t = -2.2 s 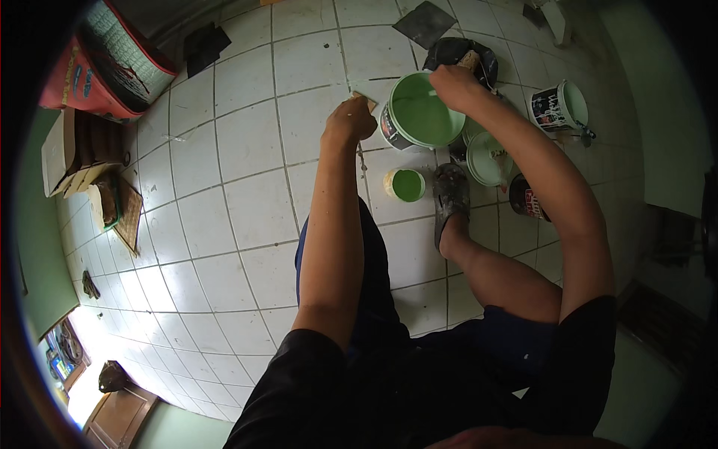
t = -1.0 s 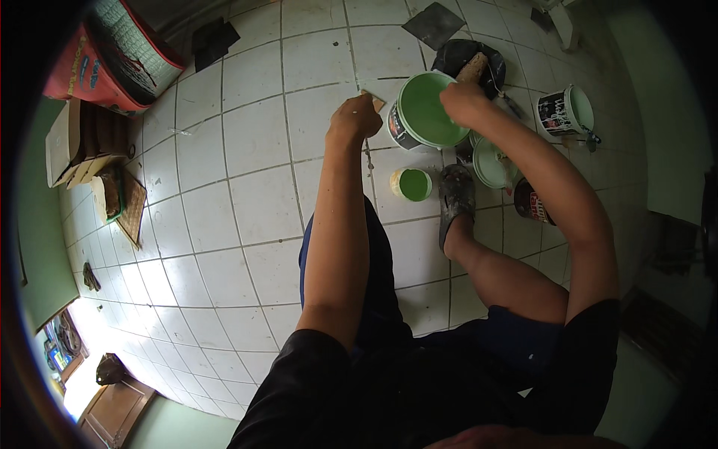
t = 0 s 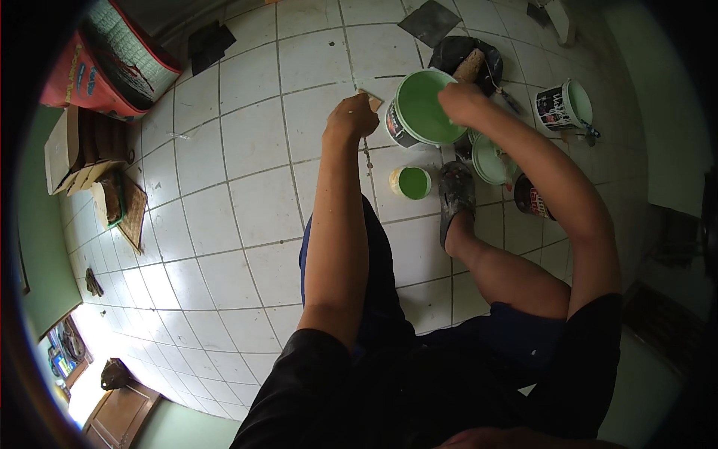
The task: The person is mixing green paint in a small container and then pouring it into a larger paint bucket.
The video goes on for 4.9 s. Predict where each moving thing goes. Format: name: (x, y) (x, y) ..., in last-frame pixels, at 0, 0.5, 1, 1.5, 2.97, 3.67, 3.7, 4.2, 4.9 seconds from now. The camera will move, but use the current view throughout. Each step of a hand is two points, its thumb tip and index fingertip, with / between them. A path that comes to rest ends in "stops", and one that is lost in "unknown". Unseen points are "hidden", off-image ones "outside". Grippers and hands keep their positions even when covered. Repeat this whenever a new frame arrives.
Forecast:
long flat stirring stick: hidden hidden (451, 122) (436, 119) (457, 108) (451, 91) (451, 93) (450, 93) (440, 77)
left hand: (366, 117)/(366, 106) (367, 118)/(365, 106) (367, 117)/(365, 105) (365, 117)/(364, 105) (373, 116)/(367, 99) (392, 95)/(386, 78) (392, 95)/(386, 78) (407, 96)/(401, 76) (458, 94)/(451, 77)
right hand: (457, 114)/(451, 106) (451, 112)/(449, 110) (454, 106)/(454, 103) (456, 114)/(453, 108) (471, 106)/(479, 108) (471, 90)/(467, 89) (471, 90)/(466, 90) (471, 86)/(467, 85) (475, 62)/(483, 40)

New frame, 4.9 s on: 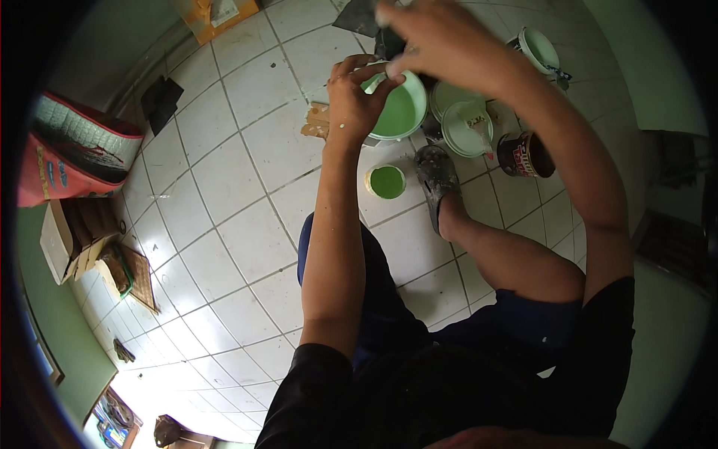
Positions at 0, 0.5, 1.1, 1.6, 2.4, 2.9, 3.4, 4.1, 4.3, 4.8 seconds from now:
long flat stirring stick: (379, 70) (380, 52) (353, 69) (345, 73) (336, 65) (321, 68) (332, 69) (331, 76) stops
wide paintbrush: (480, 128) (480, 128) (482, 125) (466, 104) (413, 120) (428, 116) (399, 105) (430, 105) (413, 97) (410, 112)
left hand: (402, 82)/(390, 66) (390, 69)/(370, 64) (356, 69)/(348, 70) (344, 71)/(339, 72) (337, 63)/(331, 68) (325, 58)/(314, 76) (342, 62)/(330, 82) (329, 66)/(314, 78) stops
right hand: (404, 45)/(406, 18) (484, 113)/(492, 114) (479, 136)/(490, 124) (476, 124)/(480, 109) (435, 136)/(424, 120) (445, 134)/(440, 119) (425, 129)/(415, 109) (447, 125)/(442, 109) (435, 118)/(429, 101) (429, 127)/(420, 114)

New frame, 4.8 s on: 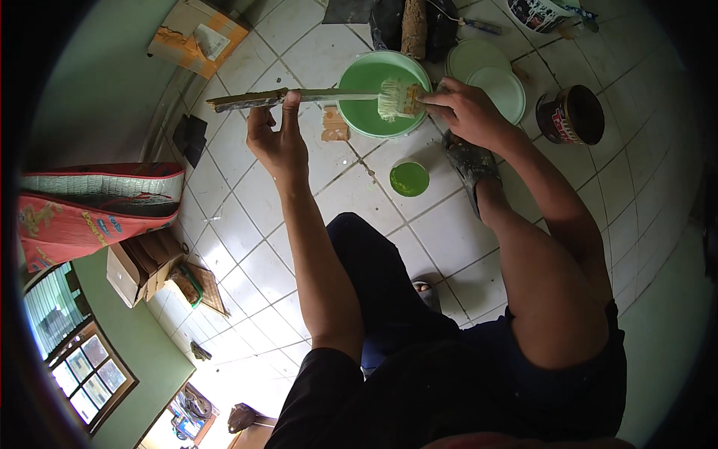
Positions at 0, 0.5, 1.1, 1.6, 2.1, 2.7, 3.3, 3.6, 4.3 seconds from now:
long flat stirring stick: (301, 97) (302, 94) (305, 90) (301, 93) (291, 99) (283, 102) (322, 48) (534, 73) (514, 54)
wide paintbrush: (412, 101) (425, 105) (399, 91) (403, 97) (422, 95) (426, 98) (413, 120) (408, 120) (402, 129)
left hand: (296, 92)/(287, 101) (295, 81)/(297, 99) (305, 74)/(303, 99) (298, 76)/(298, 100) (280, 79)/(283, 114) (263, 81)/(277, 123) (376, 36)/(347, 48) (544, 89)/(542, 67) (531, 66)/(523, 46)
right hand: (439, 111)/(425, 100) (453, 127)/(441, 109) (431, 111)/(417, 92) (432, 110)/(418, 95) (447, 109)/(440, 95) (456, 106)/(444, 113) (437, 125)/(430, 133) (432, 136)/(430, 135) (434, 158)/(429, 158)

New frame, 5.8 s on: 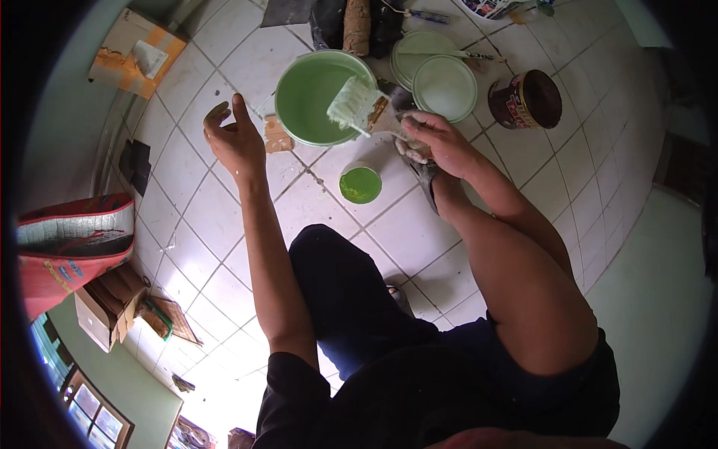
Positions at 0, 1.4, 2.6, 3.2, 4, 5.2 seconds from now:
large green paint bucket with black label: (325, 99) (325, 99) (325, 99) (334, 97) (305, 119) (301, 190)
wide paintbrush: (370, 112) (458, 109) (456, 114) (456, 114) (456, 114) hidden
left hand: (242, 96)/(227, 107) (215, 146)/(202, 157) (230, 126)/(226, 131) (245, 140)/(235, 146) (373, 201)/(341, 157) (335, 173)/(289, 154)
right hand: (409, 123)/(400, 126) (466, 117)/(478, 112) (339, 37)/(357, 46) (349, 21)/(360, 40) (296, 35)/(315, 47) (362, 64)/(407, 73)

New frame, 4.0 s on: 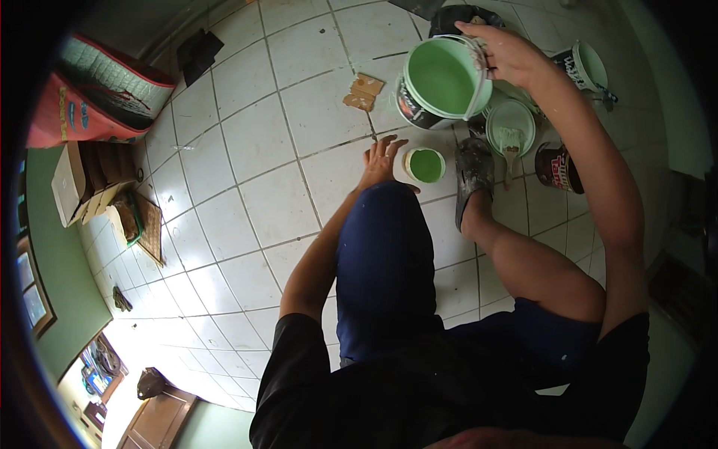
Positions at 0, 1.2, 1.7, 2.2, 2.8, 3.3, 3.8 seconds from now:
large green paint bucket with black label: (442, 83) (458, 119) (437, 143) (444, 176) (433, 174) (429, 173) (424, 170)
left hand: (414, 189)/(406, 140) (392, 151)/(362, 115) (407, 157)/(408, 140) (397, 157)/(416, 155) (399, 174)/(417, 170) (396, 181)/(416, 173) (388, 180)/(409, 166)
right hand: (456, 25)/(455, 42) (522, 72)/(534, 94) (503, 135)/(525, 156) (466, 156)/(490, 166) (430, 131)/(457, 141) (419, 110)/(441, 120) (420, 135)/(442, 127)

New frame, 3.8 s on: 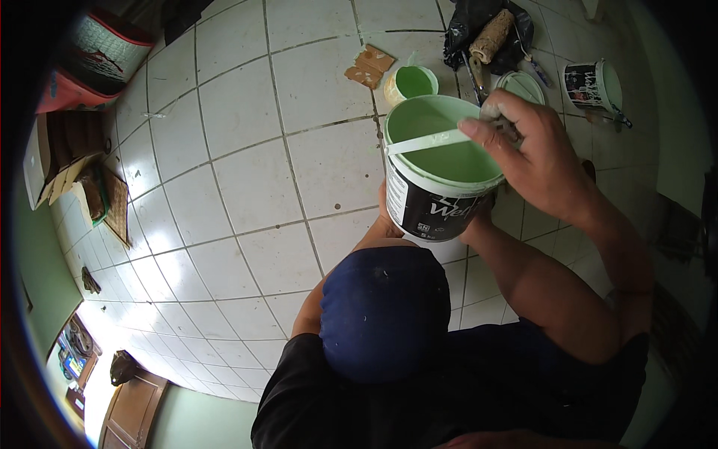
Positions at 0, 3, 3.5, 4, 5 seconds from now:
large green paint bucket with black label: (442, 168) (437, 148) stops
right hand: (468, 137)/(490, 129) (478, 142)/(474, 101) (477, 142)/(472, 99) stops

